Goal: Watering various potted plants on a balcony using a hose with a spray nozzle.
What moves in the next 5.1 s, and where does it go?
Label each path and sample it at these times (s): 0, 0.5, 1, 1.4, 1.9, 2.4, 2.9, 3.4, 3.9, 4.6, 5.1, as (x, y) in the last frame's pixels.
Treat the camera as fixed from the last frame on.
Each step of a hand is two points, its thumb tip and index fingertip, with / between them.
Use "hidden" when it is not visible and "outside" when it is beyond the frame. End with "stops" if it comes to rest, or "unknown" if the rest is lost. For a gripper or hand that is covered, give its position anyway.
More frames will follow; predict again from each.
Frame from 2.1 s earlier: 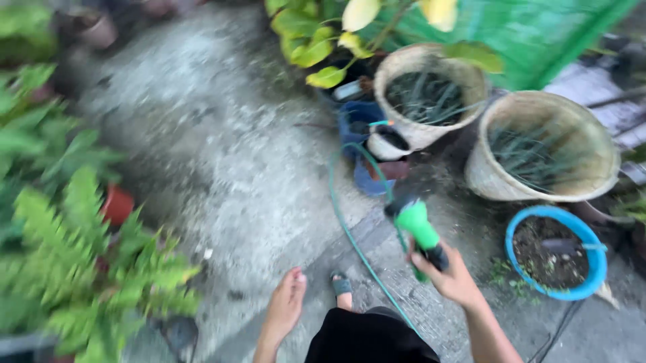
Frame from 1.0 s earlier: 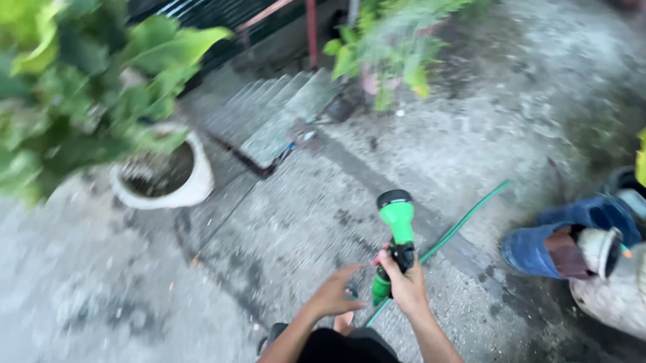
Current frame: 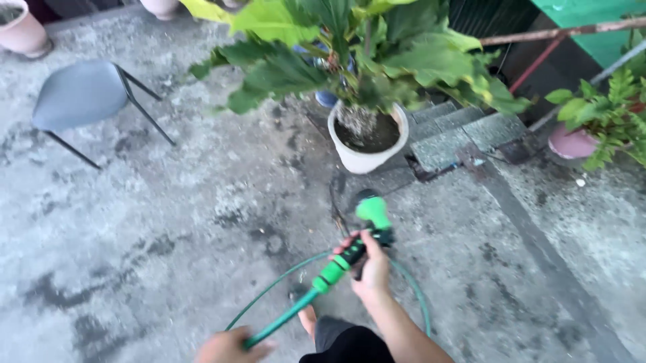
green spray nozzle with garden hose: (369, 230) (337, 164) (262, 211) (233, 200) (186, 91) outside outside outside outside outside (171, 46)
left hand: (275, 342)/(246, 349) (253, 269)/(248, 258) (145, 234)/(146, 230) (148, 215)/(150, 212) (142, 189)/(142, 187) (98, 132)/(100, 131) (112, 154)/(116, 151) unknown
right hand: (363, 232)/(353, 238) (321, 170)/(321, 182) (248, 215)/(253, 221) (214, 203)/(220, 208) (174, 96)/(184, 102) outside outside outside outside outside (159, 48)/(154, 55)

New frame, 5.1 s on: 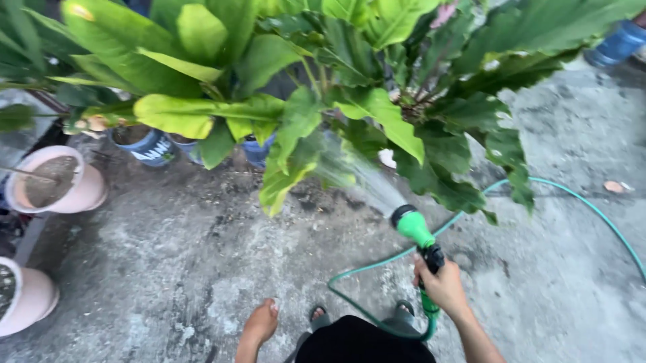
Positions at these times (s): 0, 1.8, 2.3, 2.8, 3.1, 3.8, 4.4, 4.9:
green spray nozzle with garden hose: (421, 239) (492, 155) (471, 141) (483, 140) (538, 142) (629, 160) (644, 157) (598, 220)
right hand: (418, 255)/(420, 268) (489, 156)/(487, 165) (468, 143)/(465, 151) (483, 144)/(477, 148) (543, 150)/(527, 149) (634, 176)/(618, 165) (645, 179)/(635, 177) (625, 227)/(601, 213)

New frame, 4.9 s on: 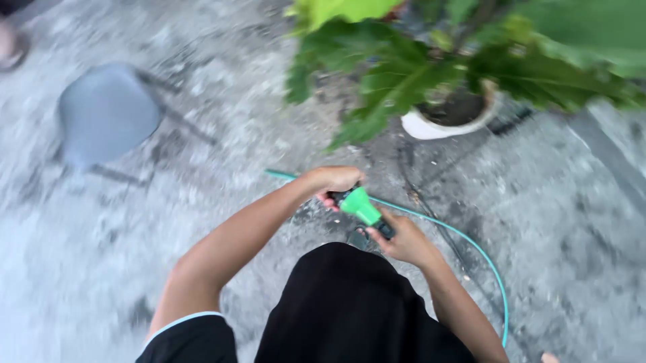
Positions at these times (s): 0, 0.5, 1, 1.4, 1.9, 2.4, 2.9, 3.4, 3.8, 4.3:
green spray nozzle with garden hose: (366, 211) (354, 233) (380, 237) (443, 214) (463, 200) (435, 202) (498, 135) (493, 134) (493, 129) (484, 129)
left hand: (360, 184)/(354, 203) (329, 200)/(337, 200) (368, 217)/(368, 233) (436, 170)/(434, 194) (458, 167)/(458, 170) (420, 182)/(419, 192) (332, 276)/(332, 283) (326, 327)/(325, 336) (325, 353)/(322, 360) (323, 361)/outside
right hand: (370, 233)/(372, 205) (350, 254)/(346, 242) (393, 258)/(382, 235) (446, 229)/(440, 208) (455, 221)/(452, 214) (441, 222)/(436, 207) (483, 138)/(486, 143) (480, 145)/(482, 147) (479, 139)/(482, 141) (471, 140)/(475, 139)

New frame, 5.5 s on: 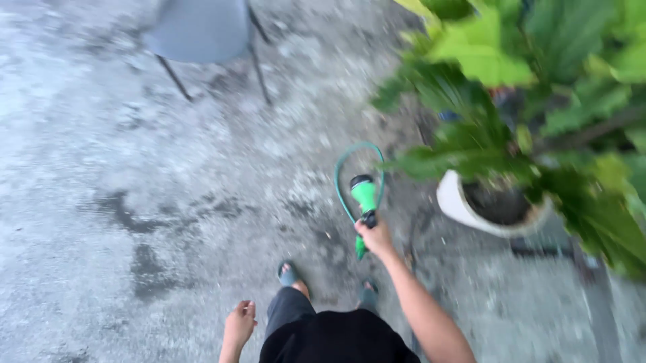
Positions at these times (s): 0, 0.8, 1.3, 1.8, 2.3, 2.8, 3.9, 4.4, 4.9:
green spray nozzle with garden hose: (365, 202) (229, 97) outside outside outside outside outside outside outside
left hand: (253, 301)/(251, 303) (175, 92)/(196, 102) outside outside outside outside outside outside outside
right hand: (357, 222)/(363, 209) (232, 116)/(233, 102) (243, 17)/(242, 11) outside outside outside outside outside outside

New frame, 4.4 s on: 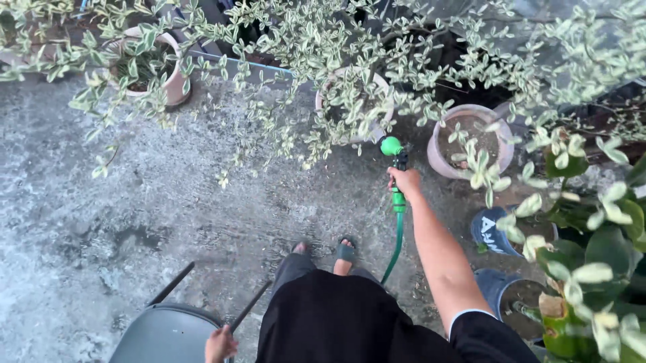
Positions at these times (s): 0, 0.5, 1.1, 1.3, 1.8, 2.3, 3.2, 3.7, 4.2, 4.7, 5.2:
green spray nozzle with garden hose: (397, 158) (398, 146) (403, 143) (406, 145) (400, 146) (374, 149) (389, 147) (410, 155) (482, 193) (487, 208) (493, 207)
left hand: (230, 318)/(232, 325) (216, 294)/(220, 299) (213, 303)/(217, 310) (212, 303)/(216, 310) (211, 306)/(216, 312) (210, 306)/(215, 311) (207, 299)/(212, 304) (213, 290)/(218, 294) (233, 266)/(238, 270) (251, 236)/(252, 241) (254, 248)/(255, 255)
right hand: (388, 168)/(391, 175) (393, 151)/(394, 157) (398, 146)/(400, 152) (399, 149)/(402, 156) (394, 150)/(394, 159) (366, 157)/(370, 166) (383, 156)/(383, 160) (401, 163)/(403, 171) (472, 201)/(471, 201) (471, 213)/(467, 221) (480, 211)/(474, 223)

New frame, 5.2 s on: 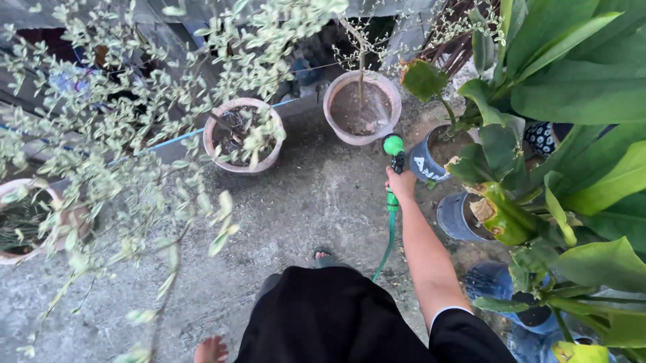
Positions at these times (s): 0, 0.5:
left hand: (220, 328)/(227, 333) (214, 345)/(218, 349)

